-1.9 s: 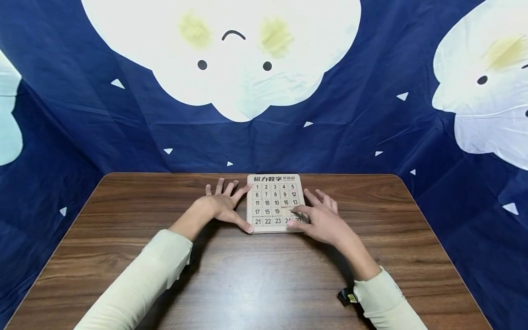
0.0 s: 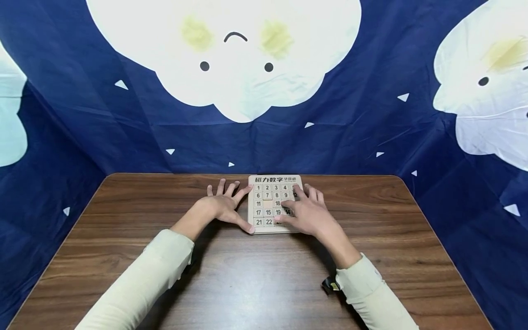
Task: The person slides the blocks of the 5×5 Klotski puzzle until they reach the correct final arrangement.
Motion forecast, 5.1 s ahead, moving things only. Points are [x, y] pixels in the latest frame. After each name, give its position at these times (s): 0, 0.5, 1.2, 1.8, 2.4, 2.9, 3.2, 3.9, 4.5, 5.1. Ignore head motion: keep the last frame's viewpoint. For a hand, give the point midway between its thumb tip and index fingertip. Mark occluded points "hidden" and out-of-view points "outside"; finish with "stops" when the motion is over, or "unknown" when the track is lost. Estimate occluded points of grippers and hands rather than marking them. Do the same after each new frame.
number 10 tile: hidden hidden hidden hidden [287, 203] [287, 201] [286, 196] [285, 195] [295, 195] hidden
right hand: [267, 212] [259, 211] [255, 205] [257, 206] [273, 202] [277, 206] [276, 204] [284, 202] [285, 203] [271, 201]

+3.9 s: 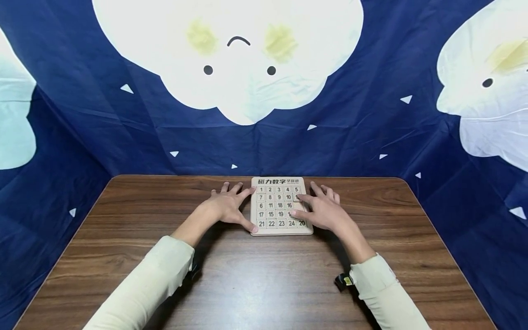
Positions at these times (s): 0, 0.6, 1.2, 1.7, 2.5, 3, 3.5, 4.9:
right hand: [287, 204] [288, 205] [273, 203] [261, 204] [251, 214] [255, 213] [268, 207] [254, 218]

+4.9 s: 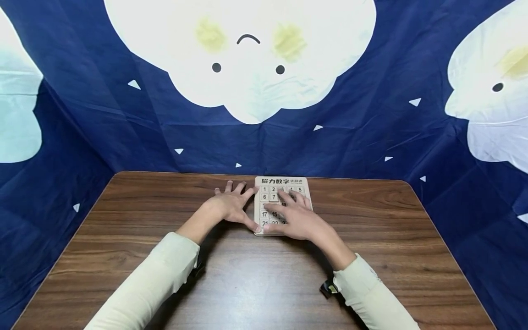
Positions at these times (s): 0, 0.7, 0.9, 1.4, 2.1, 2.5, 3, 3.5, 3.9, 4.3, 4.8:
number 12 tile: hidden [302, 206] [302, 206] [302, 205] [293, 205] [293, 205] [293, 205] [293, 205] [293, 205] [293, 205] [284, 206]
number 13 tile: hidden [304, 214] [304, 214] [304, 214] [304, 214] [305, 214] [302, 204] [302, 204] [302, 204] [300, 204] [297, 205]
right hand: [258, 217] [293, 220] [295, 219] [292, 217] [295, 221] [294, 225] [288, 219] [286, 222] [282, 220] [275, 223] [275, 216]

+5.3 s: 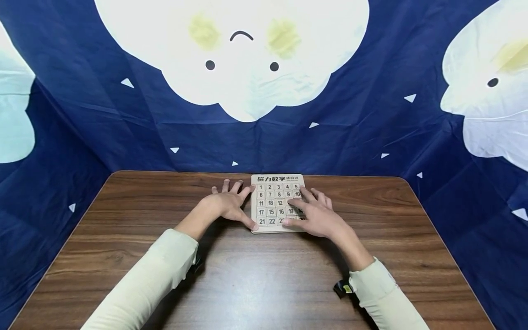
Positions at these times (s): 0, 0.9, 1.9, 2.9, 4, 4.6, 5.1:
number 13 tile: [290, 203] [289, 202] [289, 202] [288, 203] [280, 203] stops
number 15 tile: [271, 212] [271, 212] [282, 212] [281, 212] [281, 212] [281, 212] [290, 212]
number 16 tile: [281, 212] [281, 212] [281, 212] [281, 212] [281, 212] [299, 212] hidden
number 19 tile: [290, 212] [299, 211] hidden hidden [300, 210] [299, 202] [299, 202]

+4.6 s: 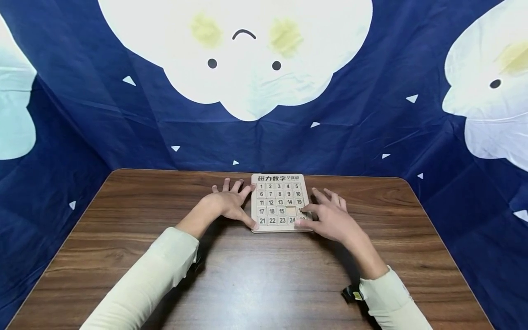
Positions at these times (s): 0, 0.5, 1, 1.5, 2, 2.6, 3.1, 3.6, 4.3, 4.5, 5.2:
number 15 tile: [281, 211] [291, 211] hidden hidden hidden [291, 207] [291, 207] [291, 207] [291, 207] [291, 207] [299, 202]
right hand: [289, 218] [279, 219] [268, 222] [261, 221] [257, 219] [268, 212] [274, 212] [281, 214] [286, 215] [292, 213] [290, 212]

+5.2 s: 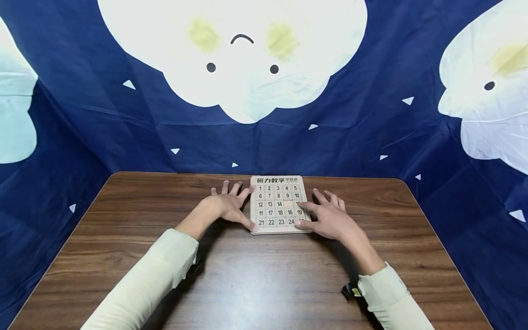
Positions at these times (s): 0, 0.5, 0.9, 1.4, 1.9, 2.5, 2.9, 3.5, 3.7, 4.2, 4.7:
right hand: [289, 213] [282, 214] [269, 215] [259, 216] [252, 216] [275, 222] [277, 223] [293, 232] [286, 234] [279, 234] [278, 226]

